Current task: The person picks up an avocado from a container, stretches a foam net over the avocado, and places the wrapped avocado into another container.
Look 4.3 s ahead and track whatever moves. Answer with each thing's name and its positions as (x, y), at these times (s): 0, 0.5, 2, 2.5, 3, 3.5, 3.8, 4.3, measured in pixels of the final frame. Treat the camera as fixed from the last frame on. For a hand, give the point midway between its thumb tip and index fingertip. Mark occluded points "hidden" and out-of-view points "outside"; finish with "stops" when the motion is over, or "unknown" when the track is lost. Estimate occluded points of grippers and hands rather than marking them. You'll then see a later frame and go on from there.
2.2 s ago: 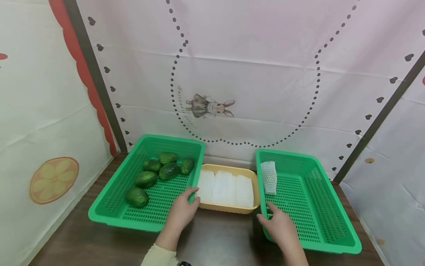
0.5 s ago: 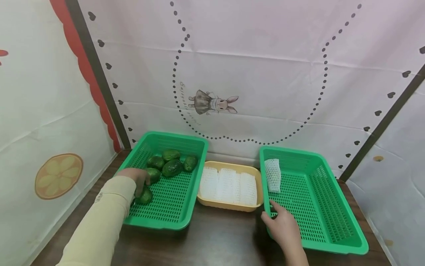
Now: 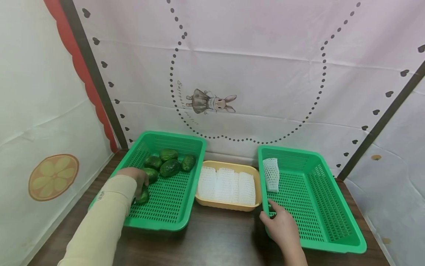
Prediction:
green avocado: (142, 195) (145, 194) (162, 168) (181, 168) (196, 170) (215, 173) (225, 176) (231, 189)
left hand: (136, 191) (140, 192) (161, 173) (179, 170) (193, 171) (210, 174) (220, 177) (223, 189)

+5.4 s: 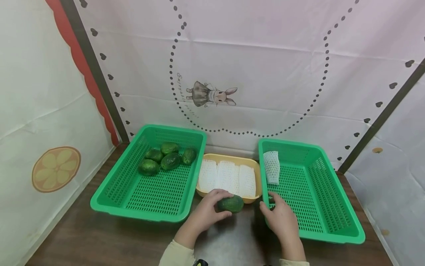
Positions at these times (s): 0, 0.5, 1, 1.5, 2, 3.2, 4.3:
green avocado: (231, 204) (229, 210) (229, 212) (227, 215) (227, 217) (227, 219) (226, 222)
white foam net: (247, 181) (247, 181) (247, 181) (247, 181) (247, 181) (247, 181) (246, 166)
left hand: (224, 204) (223, 208) (223, 210) (221, 213) (221, 213) (221, 214) (215, 211)
right hand: (255, 196) (255, 196) (255, 196) (255, 196) (255, 196) (258, 182) (240, 167)

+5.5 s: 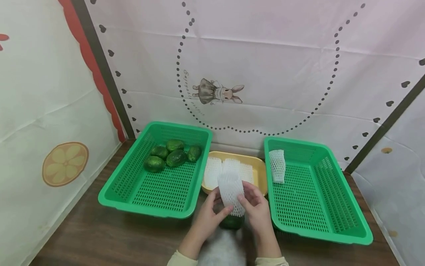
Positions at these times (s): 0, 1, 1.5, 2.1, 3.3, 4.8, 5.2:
green avocado: (232, 221) (232, 221) (232, 221) (231, 217) (255, 190) (233, 200) (233, 201)
white foam net: (231, 194) (233, 195) (231, 189) (224, 184) (232, 192) (237, 201) (239, 201)
left hand: (220, 193) (214, 190) (216, 185) (213, 180) (220, 193) (219, 199) (222, 199)
right hand: (231, 187) (239, 188) (226, 196) (223, 214) (250, 183) (239, 199) (243, 195)

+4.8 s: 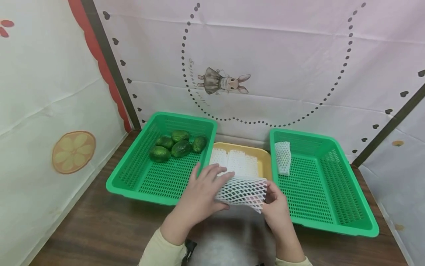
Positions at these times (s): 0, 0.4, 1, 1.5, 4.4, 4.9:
green avocado: (238, 191) (238, 191) (236, 183) (247, 177) (296, 159) (299, 159)
white foam net: (242, 192) (243, 191) (239, 181) (249, 173) (295, 158) (299, 158)
left hand: (224, 190) (227, 190) (225, 183) (220, 182) (197, 177) (197, 177)
right hand: (243, 190) (248, 186) (237, 183) (245, 172) (296, 157) (300, 146)

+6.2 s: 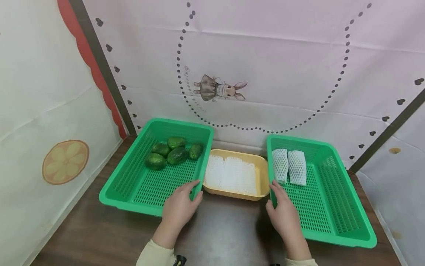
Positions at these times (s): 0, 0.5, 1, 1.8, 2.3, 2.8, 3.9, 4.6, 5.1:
green avocado: (155, 161) (155, 161) (155, 161) (160, 159) (163, 157) (164, 159) (168, 135) (183, 142) (196, 141)
left hand: (193, 185) (161, 136) (149, 117) (152, 156) (155, 155) (156, 158) (165, 135) (180, 142) (192, 141)

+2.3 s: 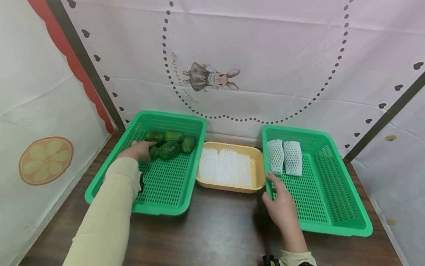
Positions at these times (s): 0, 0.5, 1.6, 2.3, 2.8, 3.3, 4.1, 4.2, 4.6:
green avocado: (153, 153) (154, 155) (156, 130) (171, 138) (185, 136) (208, 151) (225, 173) (226, 175) (226, 180)
left hand: (145, 151) (146, 153) (153, 129) (169, 137) (182, 136) (203, 150) (219, 173) (219, 174) (220, 180)

